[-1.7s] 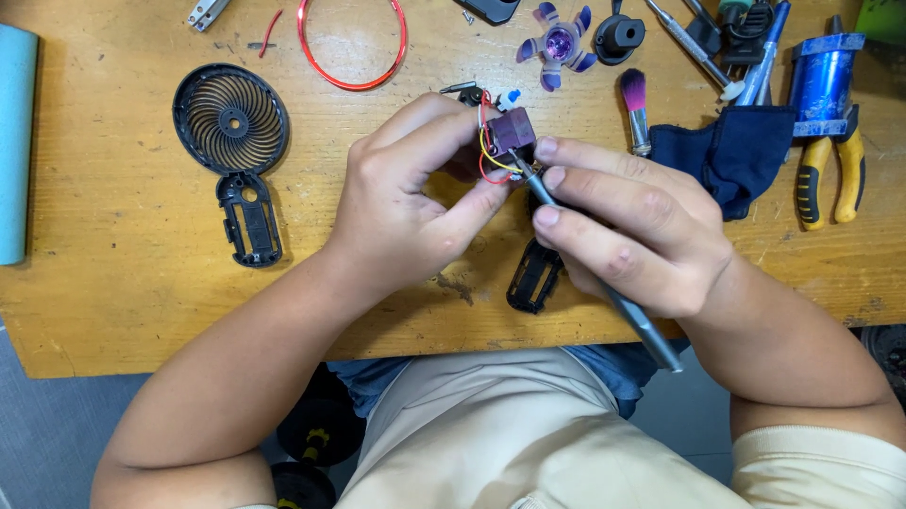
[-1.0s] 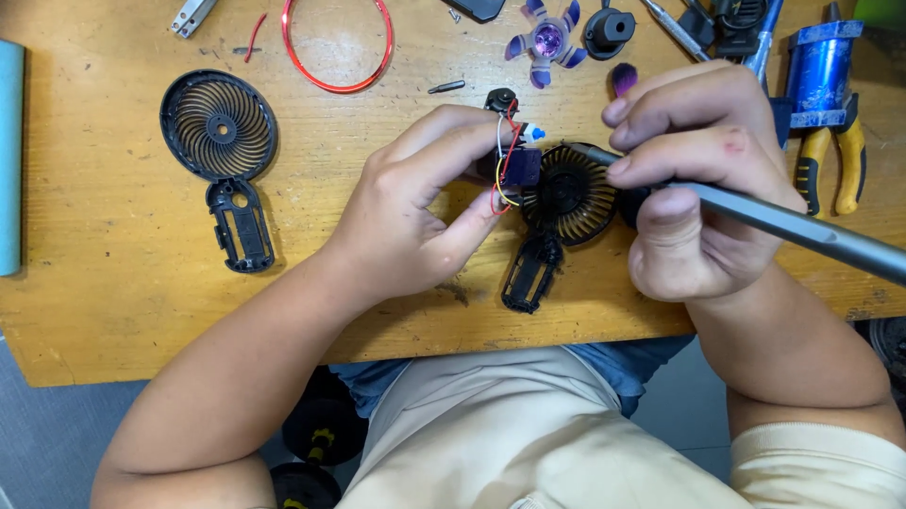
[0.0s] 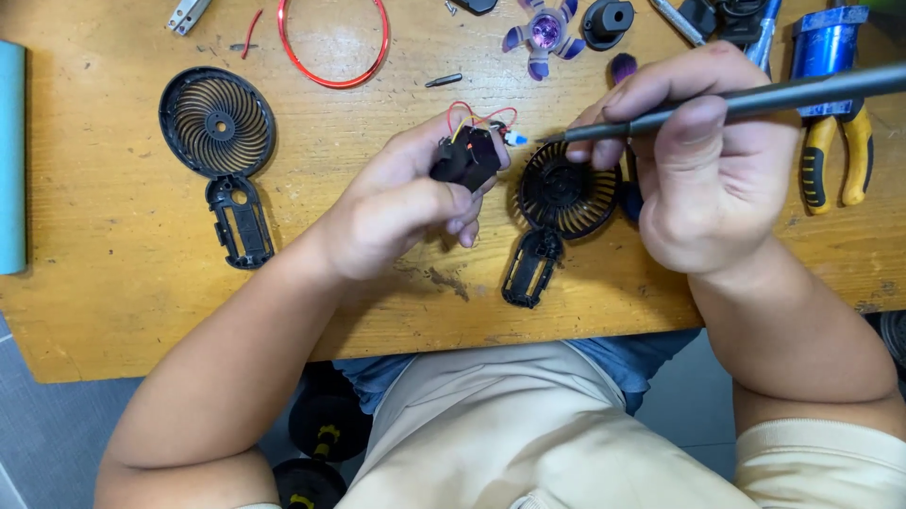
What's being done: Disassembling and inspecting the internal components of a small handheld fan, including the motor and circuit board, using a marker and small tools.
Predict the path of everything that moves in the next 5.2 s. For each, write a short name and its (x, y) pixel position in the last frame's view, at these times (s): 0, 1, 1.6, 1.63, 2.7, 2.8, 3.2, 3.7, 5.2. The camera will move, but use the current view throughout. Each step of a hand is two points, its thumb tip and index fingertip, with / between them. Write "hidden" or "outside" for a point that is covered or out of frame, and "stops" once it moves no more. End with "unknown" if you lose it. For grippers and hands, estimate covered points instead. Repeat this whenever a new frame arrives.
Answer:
fan battery and circuit assembly with wires: (467, 158) (429, 167) (430, 167) (430, 168) (433, 167) (436, 166) (440, 171) (439, 174) (494, 166)
gray precision screwdriver: (736, 106) (594, 230) (567, 229) (567, 229) (545, 249) (542, 255) (585, 239) (558, 263) hidden
left hand: (463, 197)/(495, 166) (423, 134)/(436, 195) (428, 127)/(441, 196) (427, 126)/(441, 195) (441, 124)/(442, 190) (441, 123)/(443, 188) (451, 139)/(447, 196) (451, 137)/(448, 195) (517, 182)/(513, 185)
right hand: (688, 113)/(624, 100) (511, 220)/(518, 179) (512, 209)/(502, 191) (512, 209)/(503, 191) (488, 211)/(495, 195) (492, 217)/(491, 195) (507, 218)/(502, 198) (499, 227)/(489, 205) unknown

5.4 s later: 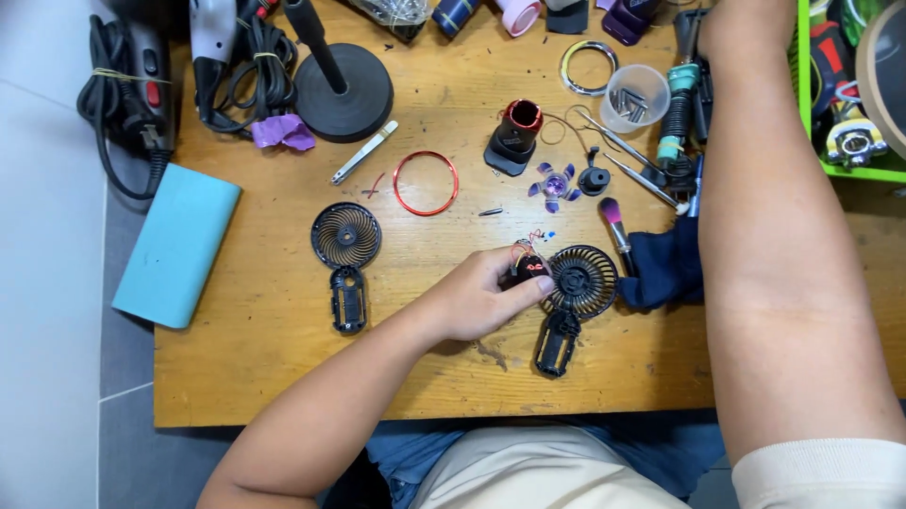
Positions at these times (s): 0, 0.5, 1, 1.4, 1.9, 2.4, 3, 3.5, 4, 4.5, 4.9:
fan battery and circuit assembly with wires: (529, 267) (534, 276) (530, 276) (532, 278) (534, 278) (530, 285) (514, 255) (521, 264) stops
gray precision screwdriver: hidden hidden hidden hidden hidden hidden (610, 209) (608, 219) (689, 242) (636, 273) (635, 272)
small red button cap: (538, 266) (543, 274) (540, 276) (543, 277) (543, 276) (540, 283) (522, 251) (528, 260) stops
small red button cap: (529, 266) (536, 274) (533, 276) (534, 278) (536, 276) (532, 285) (513, 256) (521, 266) stops
left hand: (548, 280)/(544, 285) (551, 293)/(552, 288) (551, 289)/(539, 295) (553, 291)/(542, 299) (553, 294)/(545, 294) (547, 303)/(538, 303) (533, 269)/(535, 245) (538, 281)/(540, 242) stops
right hand: (716, 15)/outside (729, 19)/outside (732, 19)/outside (736, 20)/outside unknown

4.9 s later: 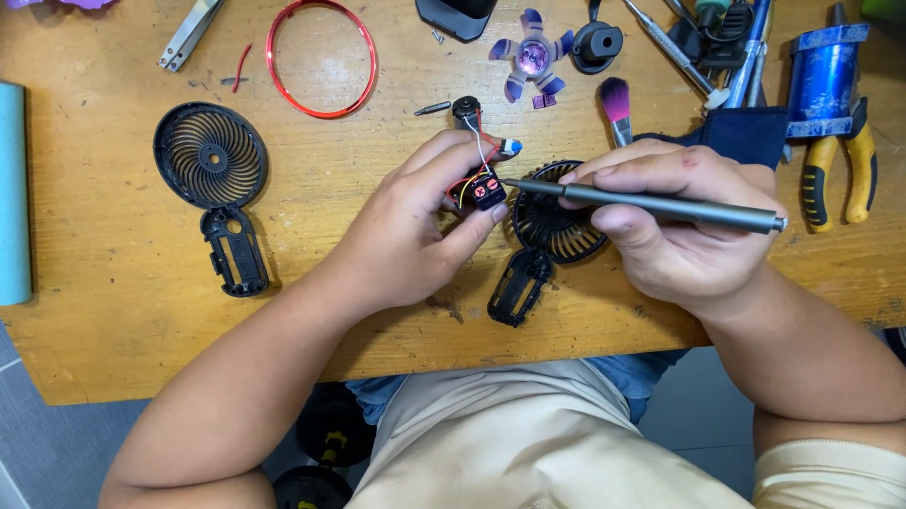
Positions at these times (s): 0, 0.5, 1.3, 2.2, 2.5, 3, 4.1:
fan battery and circuit assembly with wires: (483, 189) (488, 195) (489, 193) (485, 188) (479, 187) (479, 172) (463, 177)
gray precision screwdriver: (648, 204) (659, 181) (660, 185) (629, 133) (617, 141) (623, 127) (587, 460)
small red button cap: (491, 185) (498, 190) (496, 191) (493, 184) hidden hidden (438, 97)
small red button cap: (480, 191) (485, 196) (486, 196) (484, 189) hidden hidden (466, 175)
left hand: (502, 209)/(507, 149) (501, 213)/(517, 145) (504, 213)/(511, 148) (505, 213)/(512, 142) (484, 190)/(505, 157) (482, 179)/(496, 172) (501, 199)/(491, 163)
right hand: (600, 217)/(596, 179) (618, 171)/(606, 166) (619, 175)/(607, 170) (623, 112)/(602, 130) (610, 120)/(587, 138) (630, 94)/(594, 123) (604, 489)/(605, 480)

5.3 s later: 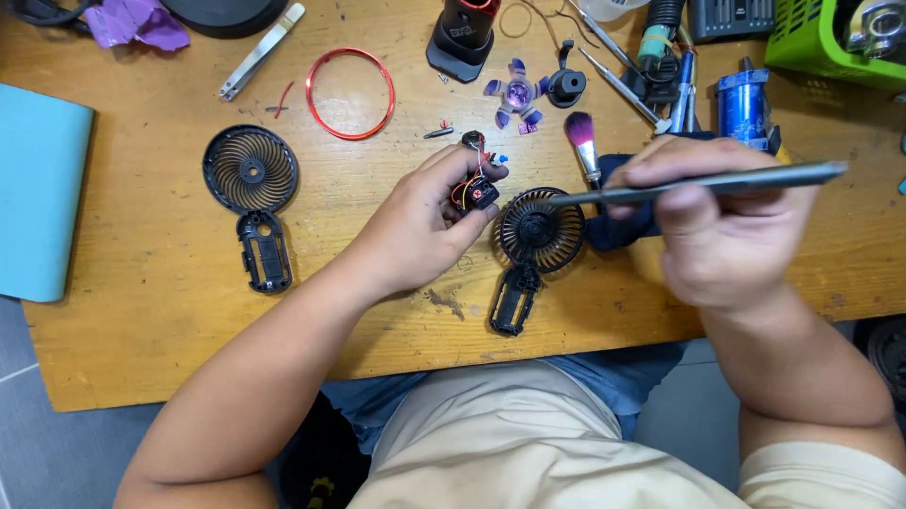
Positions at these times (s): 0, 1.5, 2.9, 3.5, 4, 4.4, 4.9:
fan battery and circuit assembly with wires: (477, 192) (488, 199) (467, 173) (462, 174) (466, 174) (475, 174) (483, 179)
gray precision screwdriver: (694, 187) (611, 174) (639, 124) (636, 113) (631, 162) (620, 169) (620, 169)
blue marker pen: (682, 93) (682, 93) (682, 93) (682, 93) (682, 93) (686, 103) (771, 48)
dark navy cloth: (644, 205) (644, 205) (644, 205) (644, 205) (666, 248) (678, 212) (678, 212)
small red button cap: (477, 194) (483, 215) (538, 123) stops
left hand: (494, 210)/(501, 175) (502, 212)/(501, 175) (484, 180)/(489, 159) (479, 200)/(484, 154) (472, 202)/(490, 149) (483, 203)/(499, 159) (487, 206)/(508, 158)
right hand: (664, 196)/(633, 185) (592, 148)/(572, 162) (625, 98)/(607, 107) (630, 115)/(637, 114) (635, 166)/(646, 163) (676, 133)/(687, 129) (746, 69)/(758, 49)

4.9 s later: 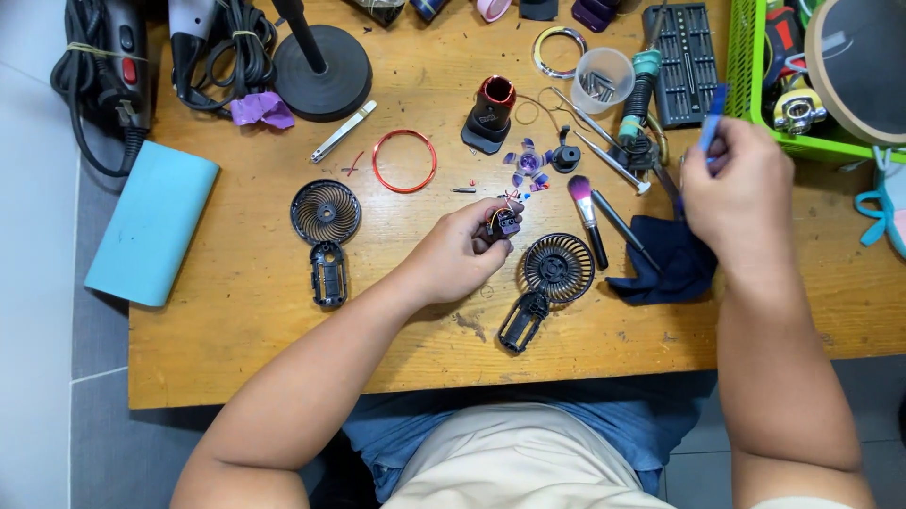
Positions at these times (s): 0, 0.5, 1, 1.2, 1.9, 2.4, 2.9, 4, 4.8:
blue marker pen: (709, 130) (644, 103) (673, 130) (634, 182) (591, 203) (601, 198) (601, 203) (594, 206) (593, 207)
left hand: (507, 243)/(523, 209) (506, 250)/(524, 212) (505, 248)/(519, 212) (505, 244)/(524, 207) (508, 244)/(520, 204) (519, 251)/(507, 222) stops
right hand: (697, 145)/(704, 133) (636, 131)/(618, 125) (646, 154)/(643, 142) (604, 216)/(602, 202) (565, 238)/(559, 226) (576, 229)/(571, 218) (574, 230)/(570, 217) (563, 236)/(562, 221) (562, 233)/(559, 219)

